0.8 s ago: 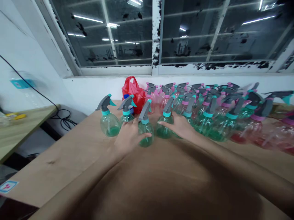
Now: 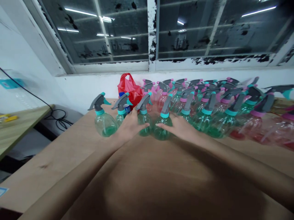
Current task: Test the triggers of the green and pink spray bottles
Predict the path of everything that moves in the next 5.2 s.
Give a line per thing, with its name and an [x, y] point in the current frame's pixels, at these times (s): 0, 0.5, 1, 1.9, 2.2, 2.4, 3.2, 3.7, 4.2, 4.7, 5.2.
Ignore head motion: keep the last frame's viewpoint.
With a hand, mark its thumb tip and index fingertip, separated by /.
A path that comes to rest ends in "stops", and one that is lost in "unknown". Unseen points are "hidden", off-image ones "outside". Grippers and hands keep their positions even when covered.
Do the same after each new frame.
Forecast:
green spray bottle with grey and teal trigger: [164, 120] [166, 128] [183, 162] [196, 147] [193, 145] [196, 146] stops
left hand: [149, 123]/[140, 109] [143, 133]/[138, 118] [195, 165]/[180, 131] [203, 139]/[208, 125] [203, 139]/[200, 125] [204, 142]/[207, 128] [209, 140]/[214, 135] [206, 141]/[210, 138] [207, 137]/[207, 145] [206, 136]/[206, 130] [206, 136]/[208, 145]
right hand: [159, 124]/[163, 114] [162, 134]/[165, 119] [177, 186]/[174, 147] [212, 173]/[202, 148] [208, 163]/[201, 146] [209, 162]/[201, 146] [210, 161]/[201, 146] stops

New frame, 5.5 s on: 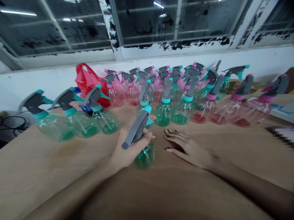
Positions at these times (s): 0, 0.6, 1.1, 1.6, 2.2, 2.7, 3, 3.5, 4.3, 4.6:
left hand: [151, 132]/[154, 135] [149, 134]/[153, 139] [150, 132]/[154, 141] [151, 133]/[153, 140] [150, 133]/[153, 141] [151, 134]/[153, 140] [151, 134]/[155, 143] [151, 132]/[154, 140] stops

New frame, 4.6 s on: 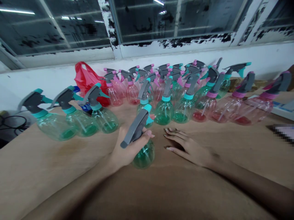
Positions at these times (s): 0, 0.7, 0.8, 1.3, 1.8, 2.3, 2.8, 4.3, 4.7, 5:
left hand: [151, 131]/[154, 139] [150, 134]/[155, 140] [149, 134]/[154, 140] [149, 133]/[154, 139] [151, 132]/[156, 140] [152, 132]/[155, 140] [150, 131]/[155, 139] [149, 131]/[148, 117] stops

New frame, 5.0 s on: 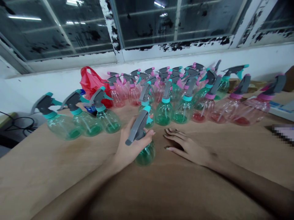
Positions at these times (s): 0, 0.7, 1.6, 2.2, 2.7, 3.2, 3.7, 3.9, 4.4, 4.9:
green spray bottle with grey and teal trigger: [144, 140] [136, 140] [126, 114] [125, 111] stops
green spray bottle with grey and teal trigger: [146, 106] [146, 106] [146, 106] [146, 106] [146, 110] [150, 132] [149, 152] [146, 153] [148, 143] [149, 136]
left hand: [151, 131]/[149, 119] [136, 144]/[132, 126] [113, 155]/[119, 150] [119, 152]/[124, 149] [120, 150]/[123, 147] [144, 141]/[138, 126] [159, 138]/[156, 121] [155, 140]/[156, 124] [157, 134]/[163, 137] [159, 130]/[164, 134]
right hand: [170, 150]/[164, 136] [137, 157]/[143, 132] [128, 125]/[129, 108] [141, 118]/[144, 113] [139, 115]/[149, 106] [145, 140]/[156, 128] [139, 180]/[148, 138] [148, 187]/[149, 140] [171, 161]/[166, 138] [171, 154]/[164, 139]

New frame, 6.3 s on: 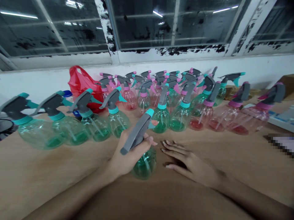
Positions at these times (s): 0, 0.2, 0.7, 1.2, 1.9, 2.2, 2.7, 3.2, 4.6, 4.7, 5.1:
left hand: [154, 137]/[158, 147] [155, 137]/[160, 147] [155, 138]/[160, 148] [155, 138]/[159, 147] [153, 137]/[158, 148] [154, 139]/[155, 141] [153, 136]/[156, 144] [153, 135]/[156, 144] [152, 144]/[155, 143] [152, 141]/[155, 143] [153, 137]/[159, 147]

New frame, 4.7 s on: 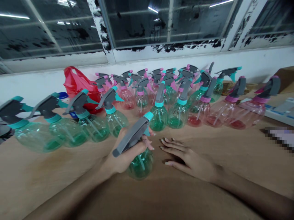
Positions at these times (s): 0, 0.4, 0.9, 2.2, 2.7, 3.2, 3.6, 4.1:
left hand: [149, 139]/[152, 141] [150, 136]/[157, 145] [149, 135]/[157, 145] [149, 135]/[152, 141] [150, 133]/[157, 142] [151, 133]/[157, 143] [151, 133]/[157, 144] [150, 133]/[154, 142]

